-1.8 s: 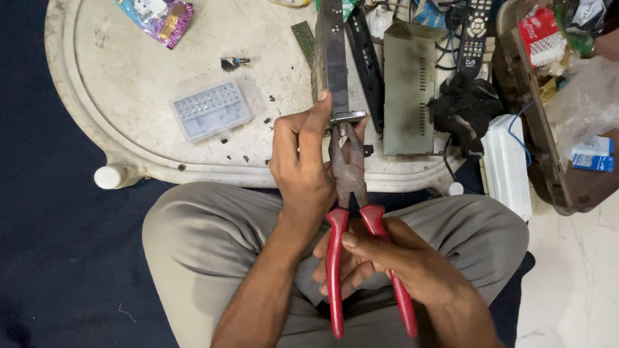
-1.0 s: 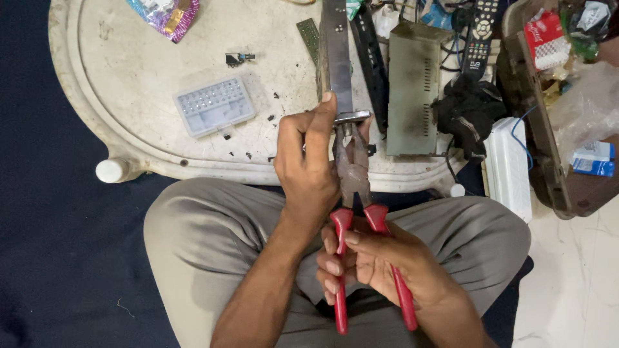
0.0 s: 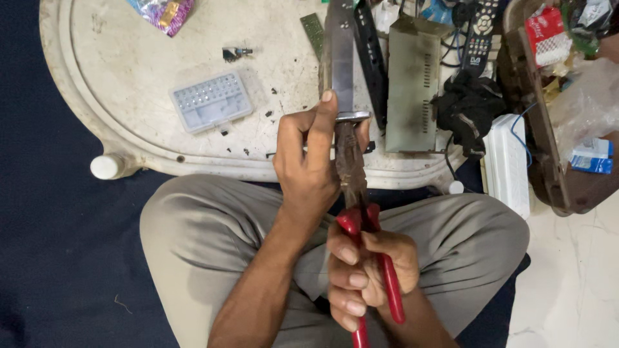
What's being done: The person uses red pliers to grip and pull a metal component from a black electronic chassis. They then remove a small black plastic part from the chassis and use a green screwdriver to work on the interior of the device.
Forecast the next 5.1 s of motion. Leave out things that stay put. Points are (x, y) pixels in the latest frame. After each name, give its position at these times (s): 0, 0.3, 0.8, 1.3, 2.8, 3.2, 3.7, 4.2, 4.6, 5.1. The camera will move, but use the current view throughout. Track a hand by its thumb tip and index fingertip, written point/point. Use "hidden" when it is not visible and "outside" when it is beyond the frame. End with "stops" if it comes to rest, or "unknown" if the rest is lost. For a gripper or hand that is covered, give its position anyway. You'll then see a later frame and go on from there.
red-handled pliers: (358, 211) (358, 212) (345, 211) (355, 244) (378, 138) (373, 138) (365, 198) (337, 188) (344, 188) (353, 206)
black metal electronics chassis: (341, 66) (344, 69) (336, 65) (326, 68) (339, 74) (314, 75) (311, 60) (314, 59) (321, 57) (330, 69)
narrow green and brown display circuit board: (313, 35) (313, 35) (313, 35) (313, 35) (313, 35) hidden hidden hidden (302, 32) (306, 45)
left hand: (363, 121)/(329, 91) (363, 123)/(332, 90) (362, 118)/(321, 88) (354, 109)/(307, 85) (351, 131)/(312, 81) (346, 119)/(299, 92) (341, 117)/(294, 77) (341, 119)/(298, 80) (339, 123)/(302, 76) (340, 131)/(310, 93)
right hand: (369, 235)/(353, 256) (376, 235)/(369, 257) (351, 239)/(318, 255) (342, 284)/(306, 262) (349, 150)/(346, 130) (346, 153)/(345, 142) (350, 224)/(334, 211) (330, 214)/(307, 217) (340, 212)/(312, 220) (348, 228)/(316, 236)

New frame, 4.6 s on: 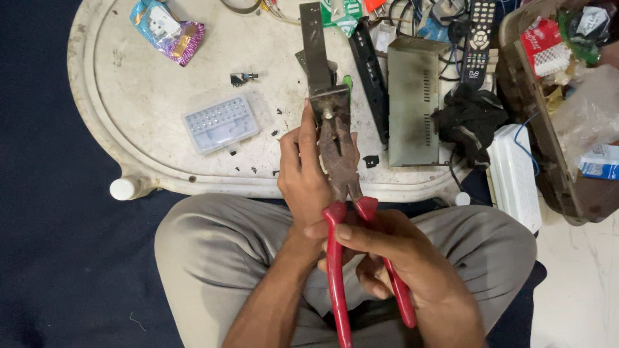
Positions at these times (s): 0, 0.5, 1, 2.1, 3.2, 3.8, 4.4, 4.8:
red-handled pliers: (349, 203) (358, 221) (359, 232) (360, 222) (362, 216) (369, 217) (383, 217) (356, 218)
black metal electronics chassis: (322, 81) (330, 93) (338, 100) (345, 99) (352, 93) (358, 93) (356, 94) (349, 93)
narrow green and brown display circuit board: (303, 62) (307, 73) (311, 82) stops
left hand: (342, 141)/(305, 101) (344, 148)/(312, 115) (355, 159)/(319, 123) (353, 156)/(322, 121) (354, 161)/(326, 123) (334, 164)/(330, 122) (359, 165)/(330, 123) (353, 158)/(326, 122)
right hand: (346, 227)/(320, 235) (353, 242)/(324, 251) (357, 262)/(332, 263) (354, 245)/(336, 257) (357, 238)/(337, 242) (369, 235)/(340, 248) (404, 222)/(388, 246) (353, 243)/(326, 243)

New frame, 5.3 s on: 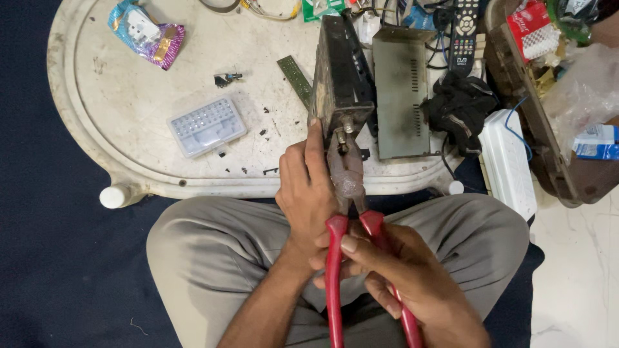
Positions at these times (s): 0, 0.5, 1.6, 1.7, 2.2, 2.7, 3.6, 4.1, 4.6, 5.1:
left hand: (341, 160)/(313, 120) (324, 163)/(314, 122) (344, 154)/(316, 123) (336, 161)/(317, 123) (343, 156)/(315, 125) (332, 162)/(317, 125) (328, 160)/(316, 121) (322, 159)/(317, 121) (323, 158)/(318, 122) (325, 152)/(317, 118)
right hand: (352, 238)/(329, 243) (362, 229)/(335, 244) (355, 231)/(324, 240) (358, 241)/(332, 238) (365, 236)/(333, 246) (367, 238)/(338, 241) (368, 233)/(333, 233) (365, 232)/(336, 243) (361, 224)/(339, 245) (367, 220)/(363, 242)

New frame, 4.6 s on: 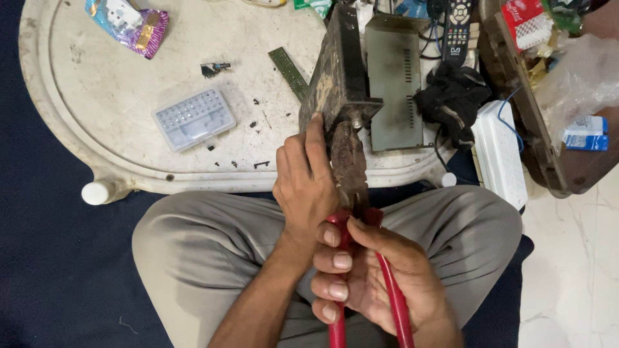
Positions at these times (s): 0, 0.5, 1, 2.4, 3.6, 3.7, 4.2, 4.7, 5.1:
red-handled pliers: (355, 213) (352, 211) (353, 210) (351, 208) (339, 230) (343, 226) (377, 176) (395, 137) (383, 134)
black metal electronics chassis: (340, 77) (339, 77) (332, 75) (334, 76) (317, 72) (318, 76) (307, 78) (303, 76) (294, 80)
narrow green and brown display circuit board: (287, 72) (287, 72) (287, 72) (287, 72) (287, 72) (287, 72) (281, 56) (333, 82) (336, 88)
left hand: (318, 150)/(313, 112) (321, 144)/(312, 108) (330, 153)/(308, 110) (317, 147)/(309, 109) (334, 136)/(297, 105) (335, 139)/(295, 107) (332, 133)/(290, 104) (336, 130)/(289, 104) (328, 135)/(281, 107)
right hand: (359, 217)/(337, 240) (365, 214)/(362, 237) (357, 229)/(313, 236) (364, 210)/(343, 241) (338, 246)/(301, 248) (339, 242)/(306, 246) (368, 196)/(349, 194) (385, 148)/(373, 153) (371, 142)/(372, 137)

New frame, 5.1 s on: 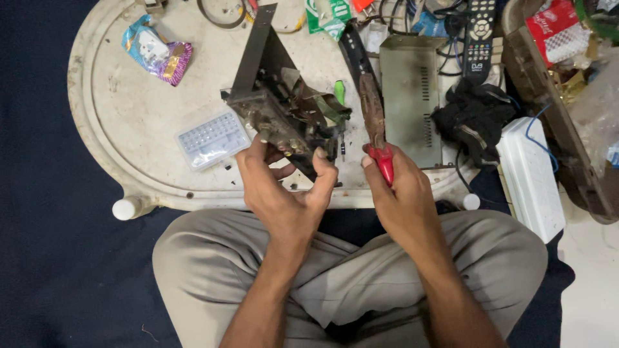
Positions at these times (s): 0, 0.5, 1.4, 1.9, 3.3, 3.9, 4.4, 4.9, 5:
red-handled pliers: (380, 150) (356, 165) (368, 152) (372, 140) (355, 198) stops
black metal electronics chassis: (280, 102) (283, 107) (289, 122) (282, 127) (307, 126) (299, 121) (310, 115) (310, 120) (309, 120)
narrow green and brown display circuit board: (328, 106) hidden hidden hidden hidden (344, 100) (351, 96) stops
left hand: (318, 153)/(267, 129) (319, 150)/(271, 125) (293, 143)/(259, 124) (274, 138)/(252, 123) (274, 143)/(285, 122) (292, 150)/(252, 142) (343, 159)/(338, 135) (336, 148)/(333, 111) (342, 151)/(338, 116)
right hand: (367, 159)/(371, 152) (348, 176)/(358, 161) (361, 168)/(372, 147) (372, 157)/(384, 128) (366, 149)/(366, 133) (353, 154)/(357, 135) (362, 148)/(368, 126) (354, 151)/(361, 128) (354, 152)/(360, 129)

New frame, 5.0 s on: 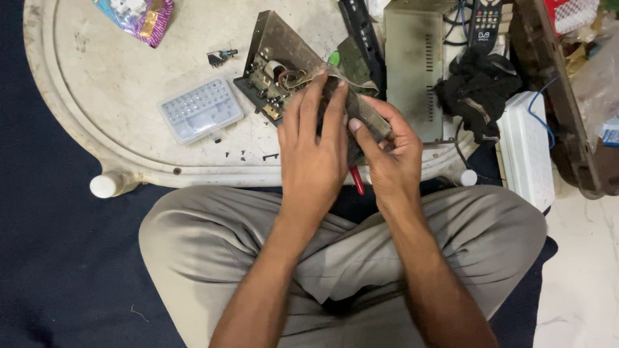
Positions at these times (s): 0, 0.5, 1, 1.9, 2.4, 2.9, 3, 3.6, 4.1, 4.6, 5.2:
black metal electronics chassis: (305, 87) (311, 90) (313, 97) (313, 98) (313, 95) (294, 88) (293, 89) (293, 99) (294, 101) (305, 103) (290, 90)
narrow green and brown display circuit board: (354, 62) (350, 60) (349, 59) (347, 60) (347, 58) (332, 58) (332, 58) (335, 59) (339, 46) (329, 41) (313, 47)
left hand: (341, 123)/(339, 83) (315, 108)/(319, 90) (266, 113)/(265, 101) (287, 120)/(285, 109) (332, 125)/(323, 105) (326, 110)/(329, 75) (326, 111)/(330, 75) (325, 119)/(325, 84) (332, 109)/(329, 92) (349, 111)/(327, 96) (334, 99)/(333, 89)
right hand: (353, 125)/(360, 99) (352, 127)/(359, 101) (357, 127)/(362, 100) (364, 124)/(366, 98) (365, 118)/(364, 98) (353, 128)/(347, 105) (353, 126)/(347, 107) (359, 111)/(357, 95) (360, 106)/(360, 96) (351, 119)/(370, 94) (343, 124)/(353, 89)

